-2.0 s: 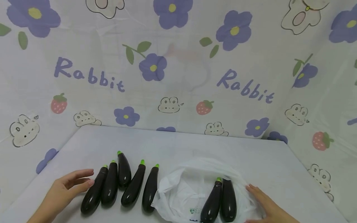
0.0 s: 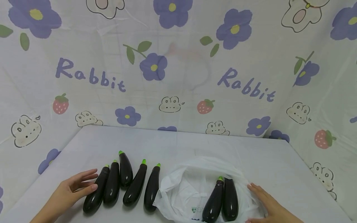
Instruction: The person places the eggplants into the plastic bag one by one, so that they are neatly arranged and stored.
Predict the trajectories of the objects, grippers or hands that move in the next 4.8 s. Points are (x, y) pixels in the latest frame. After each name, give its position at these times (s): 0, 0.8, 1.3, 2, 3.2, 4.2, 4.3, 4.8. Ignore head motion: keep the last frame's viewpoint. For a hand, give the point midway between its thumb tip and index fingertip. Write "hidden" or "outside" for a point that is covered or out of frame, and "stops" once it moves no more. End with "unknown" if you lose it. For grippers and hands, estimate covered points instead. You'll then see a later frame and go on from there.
dark purple eggplant with green stem: (96, 192) (96, 192) (95, 192) (95, 193) (93, 191) (88, 180) stops
left hand: (108, 171) (109, 172) (110, 172) (110, 175) (109, 177) (102, 166) stops

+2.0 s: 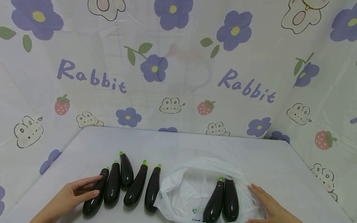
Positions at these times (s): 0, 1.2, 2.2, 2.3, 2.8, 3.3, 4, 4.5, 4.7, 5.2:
dark purple eggplant with green stem: (96, 193) (93, 192) (89, 181) (89, 179) (91, 179) (97, 181) (111, 186) (112, 188) (112, 187) (132, 184)
left hand: (111, 176) (110, 177) (103, 167) (103, 167) (103, 166) (108, 168) (120, 174) (122, 174) (122, 174) (140, 171)

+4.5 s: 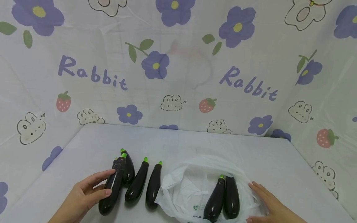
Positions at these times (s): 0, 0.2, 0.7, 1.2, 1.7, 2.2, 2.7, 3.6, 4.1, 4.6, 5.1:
dark purple eggplant with green stem: (113, 185) (114, 184) (133, 180) (172, 183) (194, 190) (197, 191) (199, 195) (201, 197) stops
left hand: (123, 171) (123, 171) (142, 168) (178, 170) (200, 177) (205, 180) (207, 184) (208, 188) (208, 188) (208, 184) (165, 164)

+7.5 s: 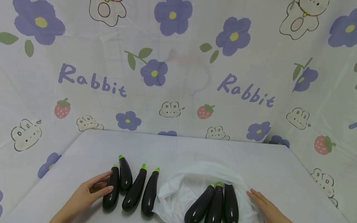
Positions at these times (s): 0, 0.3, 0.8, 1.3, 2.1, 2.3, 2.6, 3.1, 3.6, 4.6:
dark purple eggplant with green stem: (112, 189) (111, 190) (110, 190) (109, 190) (105, 183) stops

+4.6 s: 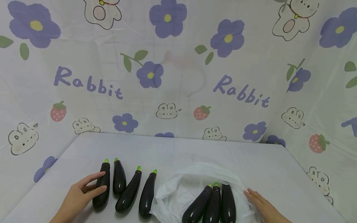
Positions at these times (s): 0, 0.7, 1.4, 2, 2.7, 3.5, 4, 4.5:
dark purple eggplant with green stem: (102, 185) (102, 182) (105, 181) (108, 182) (112, 185) (114, 187) (117, 186) (144, 186)
left hand: (116, 172) (115, 168) (117, 166) (120, 168) (123, 170) (125, 173) (128, 172) (153, 174)

